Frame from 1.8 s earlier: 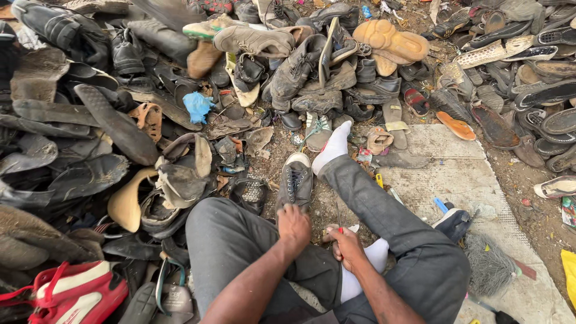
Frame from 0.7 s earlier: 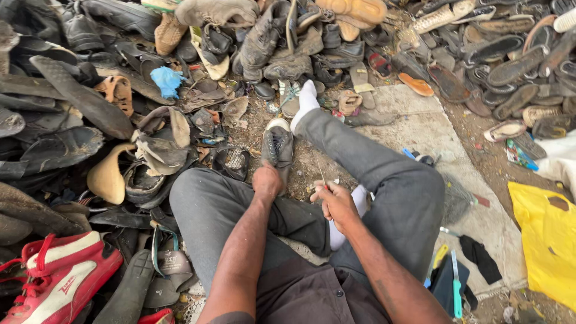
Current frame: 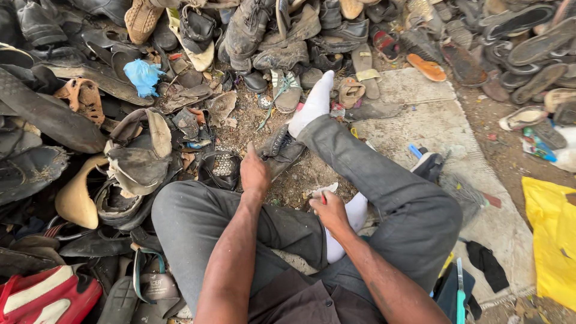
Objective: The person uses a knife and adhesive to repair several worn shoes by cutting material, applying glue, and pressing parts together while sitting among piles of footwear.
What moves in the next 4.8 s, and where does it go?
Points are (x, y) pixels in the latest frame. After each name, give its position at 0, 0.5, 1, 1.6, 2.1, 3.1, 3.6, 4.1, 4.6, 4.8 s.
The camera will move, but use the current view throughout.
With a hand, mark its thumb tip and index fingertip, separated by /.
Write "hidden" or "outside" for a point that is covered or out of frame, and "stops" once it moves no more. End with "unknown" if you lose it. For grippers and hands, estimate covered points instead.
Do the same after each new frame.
grey lace-up sneaker with white toe cap: (280, 153) (275, 146) (272, 143) (288, 150) (281, 155) (283, 156) (286, 156) (285, 155) (283, 155) (280, 151)
red-handled knife: (322, 195) (273, 162) (270, 155) (292, 171) (305, 176) (295, 176) (296, 180) (290, 173) (292, 168) (287, 170)
left hand: (264, 161)/(253, 143) (253, 154)/(243, 142) (255, 156)/(241, 137) (287, 181)/(280, 166) (288, 176)/(278, 175) (281, 185)/(281, 182) (286, 185)/(284, 182) (281, 183)/(281, 177) (285, 175)/(279, 175) (280, 180)/(280, 175)
right hand: (311, 200)/(312, 197) (270, 161)/(269, 154) (268, 161)/(272, 158) (293, 171)/(293, 166) (309, 183)/(312, 186) (299, 183)/(301, 183) (305, 191)/(307, 189) (292, 174)/(296, 177) (299, 173)/(299, 173) (291, 172)/(291, 172)

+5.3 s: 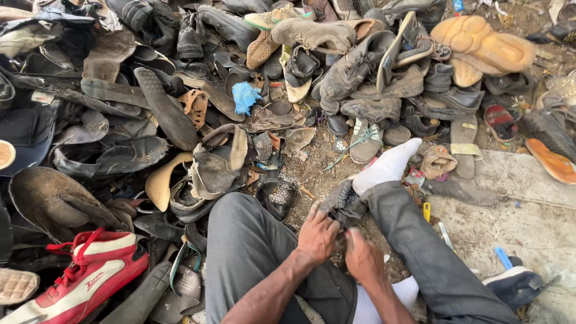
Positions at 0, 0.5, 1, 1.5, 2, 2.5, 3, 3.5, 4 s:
red-handled knife: (346, 231) (346, 224) (354, 235) (371, 237) (359, 239) (339, 226) (340, 228) (330, 215) (332, 221)
left hand: (334, 235)/(336, 226) (339, 239)/(338, 232) (343, 231)/(339, 230) (339, 229)/(334, 226) (334, 230)/(330, 229) (330, 223)/(328, 218) stops
right hand: (347, 235)/(350, 233) (348, 229)/(352, 230) (353, 244)/(355, 239) (371, 246)/(372, 241) (363, 246)/(362, 244) (342, 230)/(344, 231) (342, 237)/(344, 240) (336, 224)/(337, 225) (334, 227)/(338, 229)

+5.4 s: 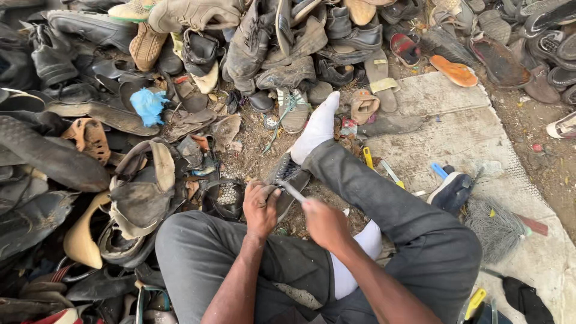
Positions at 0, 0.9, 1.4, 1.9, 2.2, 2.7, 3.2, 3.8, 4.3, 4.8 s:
grey lace-up sneaker with white toe cap: (287, 180) (290, 180) (287, 179) (288, 182) (280, 186) (288, 182) (303, 186) stops
red-handled knife: (299, 197) (301, 207) (293, 198) (298, 209) (321, 256) (321, 217) (336, 225) (322, 213) (325, 221) (326, 228)
left hand: (279, 190)/(276, 188) (285, 193)/(283, 191) (281, 191)/(279, 190) (288, 194)/(286, 191) (266, 186)/(265, 185) (295, 207)/(283, 195) (307, 213)/(307, 209) (311, 210)/(303, 210) (313, 210)/(305, 210) (316, 209)/(312, 210)
right hand: (308, 207)/(309, 208) (311, 224)/(312, 220) (296, 202)/(300, 204) (302, 216)/(304, 214) (319, 253)/(320, 251) (328, 224)/(325, 229) (340, 237)/(335, 238) (327, 217)/(331, 220) (326, 228)/(330, 229) (324, 233)/(328, 236)

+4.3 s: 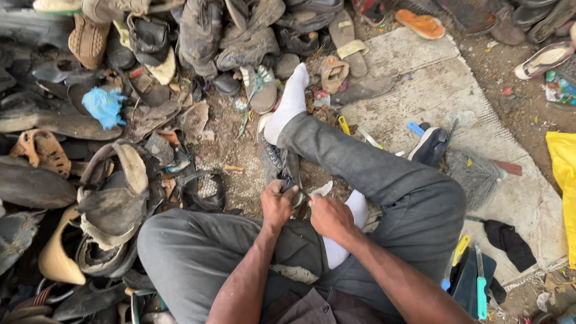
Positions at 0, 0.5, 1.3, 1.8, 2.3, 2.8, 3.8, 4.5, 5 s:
grey lace-up sneaker with white toe cap: (280, 165) (281, 165) (287, 170) (286, 166) (290, 162) (292, 171) stops
red-handled knife: (308, 196) (310, 203) (317, 211) (316, 204) (315, 196) (316, 215) (311, 206) (310, 213) (304, 198)
left hand: (295, 187)/(288, 188) (298, 186)/(294, 187) (300, 182)/(300, 182) (299, 180)/(299, 176) (306, 174)/(304, 176) (302, 174)/(301, 172) (300, 173)/(299, 172) (292, 172)/(293, 167) (289, 170)/(290, 165)
right hand: (310, 203)/(314, 203) (309, 208)/(313, 211) (315, 216)/(319, 219) (315, 211)/(318, 214) (313, 198)/(316, 197) (314, 214)/(316, 219) (308, 210)/(305, 217) (308, 217)/(303, 220) (300, 202)/(296, 206)

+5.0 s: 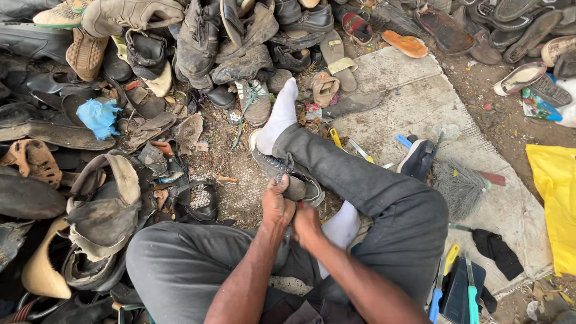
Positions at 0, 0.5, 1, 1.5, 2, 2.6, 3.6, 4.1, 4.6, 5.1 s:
grey lace-up sneaker with white toe cap: (288, 175) (290, 174) (296, 170) (296, 169) (248, 195) (246, 191) (242, 190) (245, 187) (261, 172) (264, 175)
red-handled knife: (300, 204) (295, 206) (311, 217) (323, 218) (298, 187) (296, 189) (280, 186) (288, 195) (297, 183) (298, 187)
left hand: (286, 176)/(287, 171) (294, 183)/(294, 174) (303, 201)/(302, 190) (307, 201)/(301, 197) (288, 181)/(278, 177) (285, 176)/(275, 179) (270, 170)/(267, 178) (267, 158)/(266, 161) (288, 184)/(269, 165) (285, 179)/(274, 167)
right hand: (296, 208)/(292, 213) (293, 210)/(293, 213) (312, 222)/(310, 222) (323, 221)/(318, 223) (298, 189)/(297, 194) (297, 195)/(301, 197) (280, 192)/(282, 193) (287, 199)/(290, 201) (300, 192)/(300, 192) (301, 189)/(301, 190)

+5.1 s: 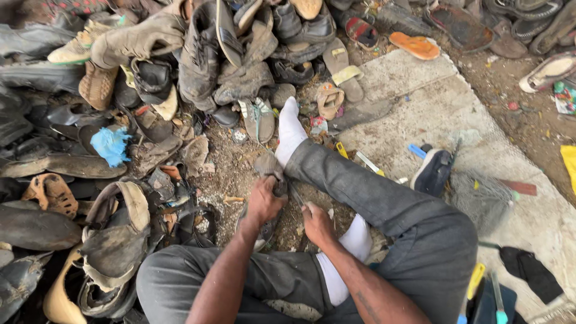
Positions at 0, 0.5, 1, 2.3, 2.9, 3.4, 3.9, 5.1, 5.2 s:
grey lace-up sneaker with white toe cap: (265, 195) (256, 198) (253, 199) (254, 198) (257, 195) (258, 188) (263, 185) (260, 191) (259, 192)
red-handled knife: (301, 204) (287, 201) (285, 206) (274, 206) (279, 250) (296, 220) (299, 207) (284, 214) (284, 215)
left hand: (287, 198)/(275, 185) (276, 202)/(268, 184) (274, 202)/(269, 192) (267, 195)/(260, 191) (258, 188)/(254, 176) (277, 198)/(249, 182) (276, 186)/(263, 186) (265, 188)/(259, 190) (264, 188)/(258, 189)
right hand: (304, 206)/(305, 207) (288, 201)/(292, 205) (285, 207)/(288, 211) (275, 212)/(277, 219) (281, 246)/(285, 250) (299, 232)/(296, 236) (304, 209)/(306, 214) (286, 217)/(290, 220) (285, 220)/(290, 222)

